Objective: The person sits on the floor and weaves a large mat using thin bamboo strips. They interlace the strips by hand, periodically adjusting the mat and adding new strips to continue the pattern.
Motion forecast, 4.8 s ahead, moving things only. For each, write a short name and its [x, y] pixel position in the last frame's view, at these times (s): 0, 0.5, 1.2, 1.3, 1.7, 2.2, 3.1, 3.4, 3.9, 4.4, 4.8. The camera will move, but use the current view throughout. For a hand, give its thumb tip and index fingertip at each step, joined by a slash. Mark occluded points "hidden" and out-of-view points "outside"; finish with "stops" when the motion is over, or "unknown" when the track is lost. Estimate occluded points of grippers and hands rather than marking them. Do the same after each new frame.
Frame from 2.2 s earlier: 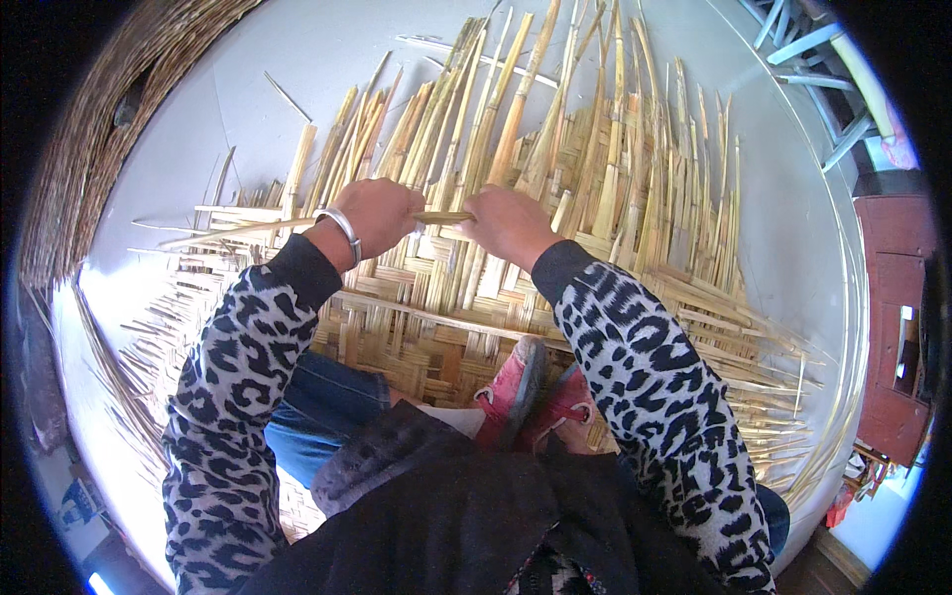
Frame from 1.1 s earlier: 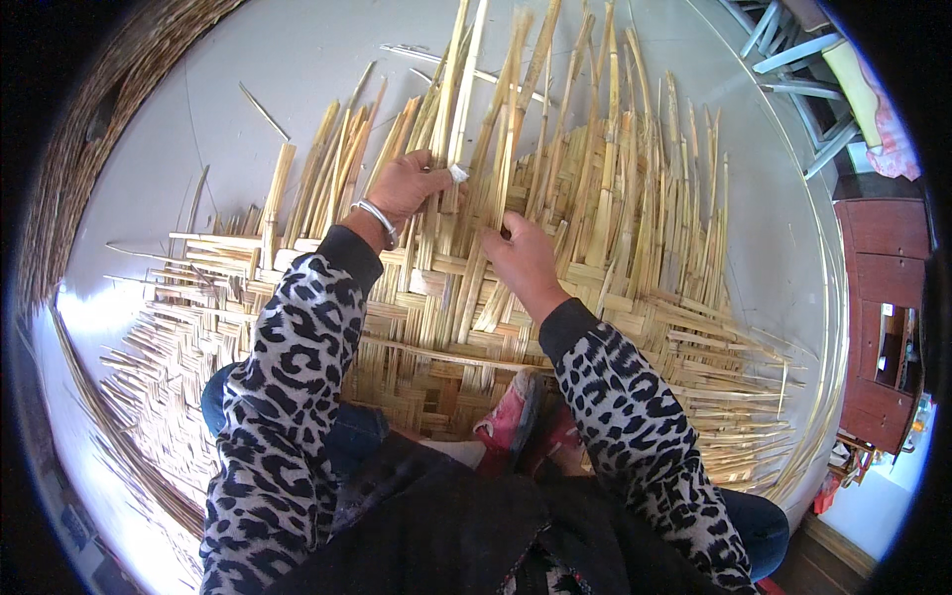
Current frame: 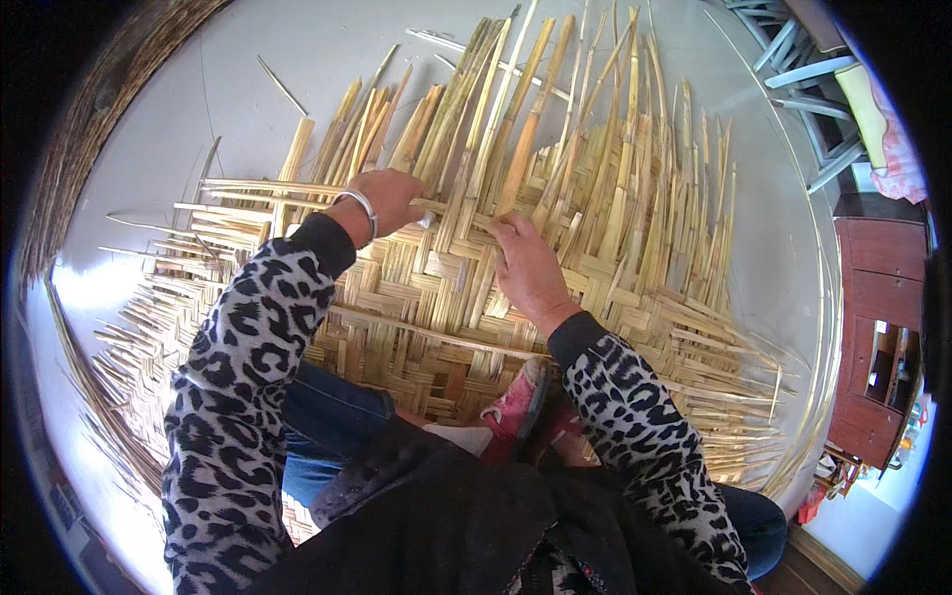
split bamboo strip: [424, 205] [417, 209] [383, 164] [398, 148] [417, 150] [441, 146] [419, 180] [371, 134] [368, 137] [381, 143] [363, 132]
left hand: [420, 213]/[407, 199] [409, 213]/[398, 199] [364, 160]/[369, 156] [365, 163]/[366, 157] [396, 170]/[383, 170] [397, 169]/[393, 162] [342, 101]/[365, 90] [347, 113]/[362, 99] [341, 121]/[362, 130] [301, 96]/[333, 98] [366, 136]/[373, 137]
right hand: [501, 253]/[493, 226] [497, 260]/[492, 249] [406, 206]/[419, 206] [405, 202]/[422, 201] [410, 203]/[435, 209] [416, 192]/[434, 204] [402, 208]/[411, 200] [402, 210]/[409, 204] [404, 205]/[413, 202] [403, 201]/[418, 206] [397, 204]/[409, 200]

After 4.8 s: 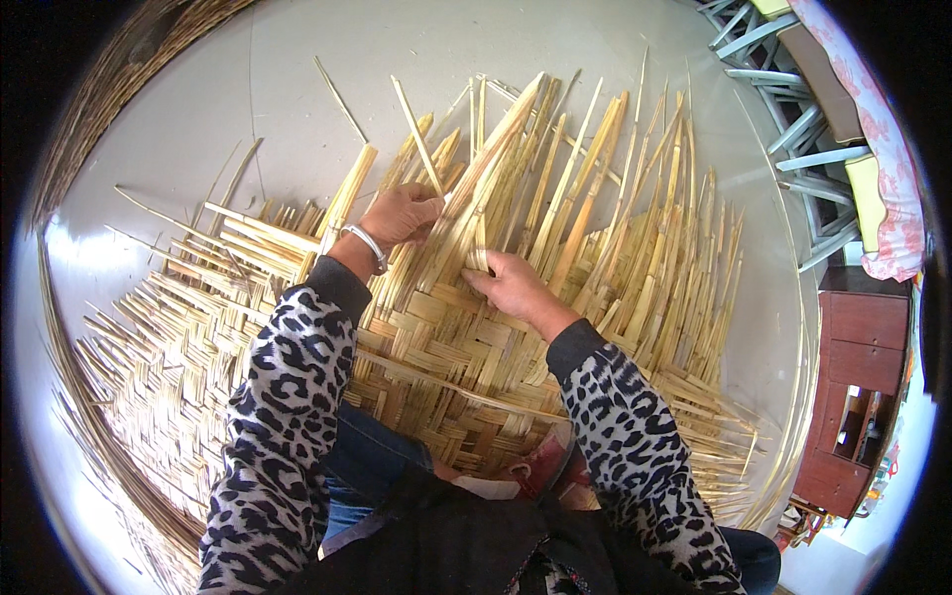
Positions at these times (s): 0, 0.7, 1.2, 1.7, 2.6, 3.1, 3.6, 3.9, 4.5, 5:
split bamboo strip: [440, 193] [430, 183] [401, 186] [428, 166] [365, 237] [350, 237] [331, 232] [336, 232] [367, 188] [412, 191]
left hand: [447, 200]/[449, 201] [433, 185]/[446, 173] [421, 192]/[409, 194] [448, 171]/[431, 174] [376, 231]/[374, 230] [335, 211]/[333, 218] [326, 216]/[329, 217] [315, 215]/[328, 218] [371, 215]/[375, 195] [386, 217]/[375, 216]
right hand: [464, 274]/[470, 270] [462, 277]/[467, 272] [474, 271]/[489, 266] [484, 260]/[497, 255] [492, 311]/[488, 280] [482, 311]/[481, 275] [465, 321]/[469, 285] [405, 264]/[412, 246] [386, 243]/[407, 241] [401, 234]/[412, 240]

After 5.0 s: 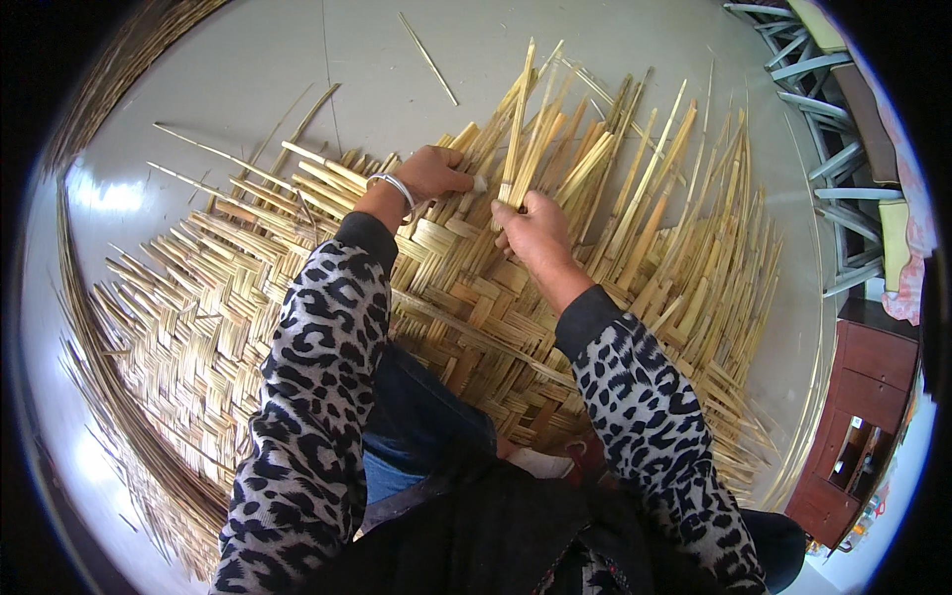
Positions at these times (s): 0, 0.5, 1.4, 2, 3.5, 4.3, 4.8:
split bamboo strip: [518, 164] [491, 176] [422, 161] [401, 177] [432, 193] hidden hidden
left hand: [474, 186]/[460, 183] [466, 180]/[476, 174] [430, 163]/[427, 153] [415, 176]/[411, 169] [471, 263]/[471, 207] [469, 268]/[460, 217] [599, 338]/[609, 289]
right hand: [495, 204]/[502, 211] [480, 208]/[487, 207] [479, 210]/[487, 196] [489, 223]/[486, 199] [507, 303]/[517, 263] [523, 330]/[541, 293] [711, 366]/[720, 359]

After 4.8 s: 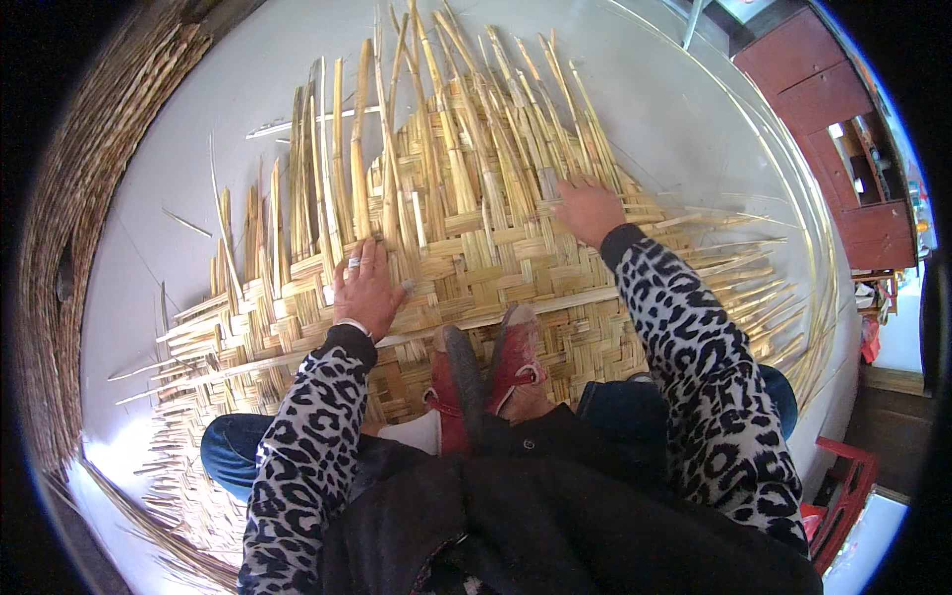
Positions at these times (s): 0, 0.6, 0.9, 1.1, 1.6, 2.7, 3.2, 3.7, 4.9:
long flat bamboo strip: [498, 317] [498, 317] [498, 317] [498, 317] [498, 317] [498, 317] [444, 297] [411, 283] hidden
thin frayed bamboo strip: [625, 205] [607, 202] [612, 205] [610, 199] [606, 200] [724, 185] hidden hidden hidden
left hand: [403, 286]/[378, 245] [400, 282]/[368, 240] [400, 288]/[371, 247] [419, 268]/[390, 226] [462, 254]/[458, 225] [433, 302]/[433, 276] [418, 312]/[411, 302] [416, 296]/[398, 289] [387, 180]/[375, 172]
right hand: [553, 208]/[563, 194] [551, 203]/[568, 195] [557, 209]/[571, 201] [558, 205]/[572, 197] [547, 218]/[557, 202] [667, 195]/[674, 186] [502, 314]/[511, 308] [482, 247]/[467, 258] unknown

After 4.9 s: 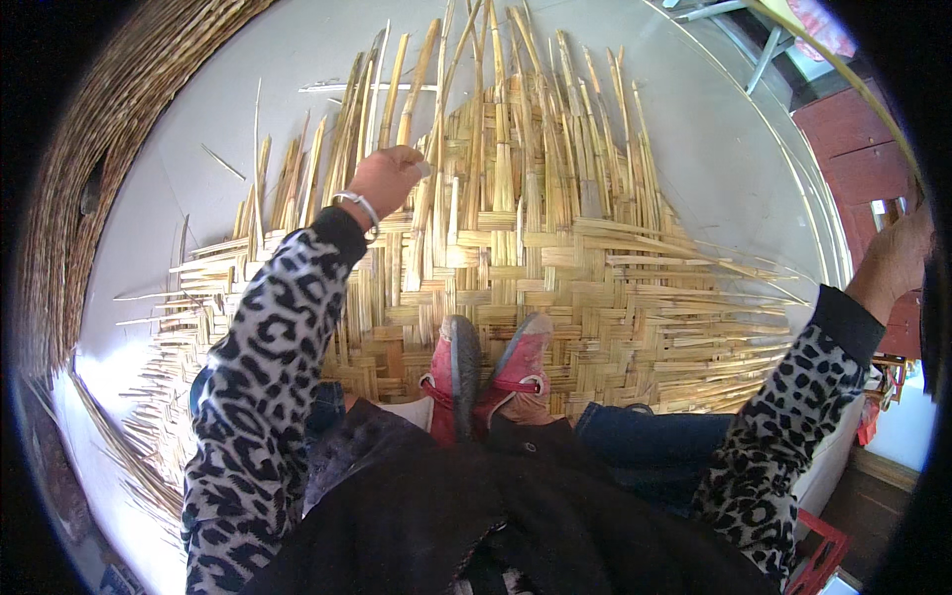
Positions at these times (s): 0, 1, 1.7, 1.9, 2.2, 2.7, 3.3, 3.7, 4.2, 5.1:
long flat bamboo strip: hidden [592, 138] [565, 113] [571, 113] [567, 126] [566, 137] [571, 130] [567, 125] [583, 131] [487, 192]
left hand: [420, 165]/[411, 158] [408, 198]/[408, 191] [461, 164]/[455, 179] [475, 164]/[464, 176] [482, 174]/[469, 180] [489, 181]/[482, 185] [487, 124]/[513, 150] [520, 132]/[528, 148] [516, 134]/[520, 136] [343, 177]/[347, 172]

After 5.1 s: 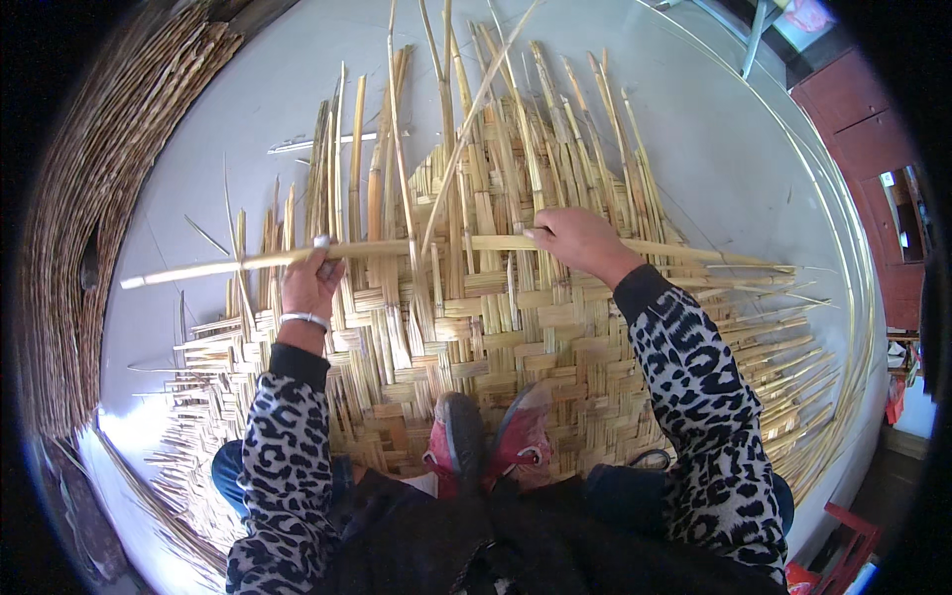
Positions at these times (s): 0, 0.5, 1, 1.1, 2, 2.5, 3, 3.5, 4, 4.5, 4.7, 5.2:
long flat bamboo strip: [476, 242] [488, 264] [471, 262] [471, 263] [464, 257] [485, 265] [405, 277] [381, 282] [386, 267] [408, 238] [407, 249] [374, 256]
left hand: [321, 247]/[325, 240] [293, 300]/[294, 296] [283, 297]/[287, 291] [265, 295]/[273, 290] [228, 304]/[232, 299] [252, 311]/[253, 308] [274, 304]/[271, 304] [270, 305]/[269, 297] [336, 244]/[348, 239] [387, 224]/[371, 215] [378, 227]/[373, 228] [340, 237]/[344, 222]
right hand: [530, 233]/[551, 236] [510, 255]/[531, 256] [498, 258]/[528, 264] [496, 259]/[528, 264] [497, 250]/[523, 248] [509, 254]/[538, 252] [533, 257]/[555, 250] [394, 287]/[392, 267] [382, 273]/[399, 266] [400, 257]/[405, 253] [395, 263]/[404, 253] [393, 274]/[390, 258]

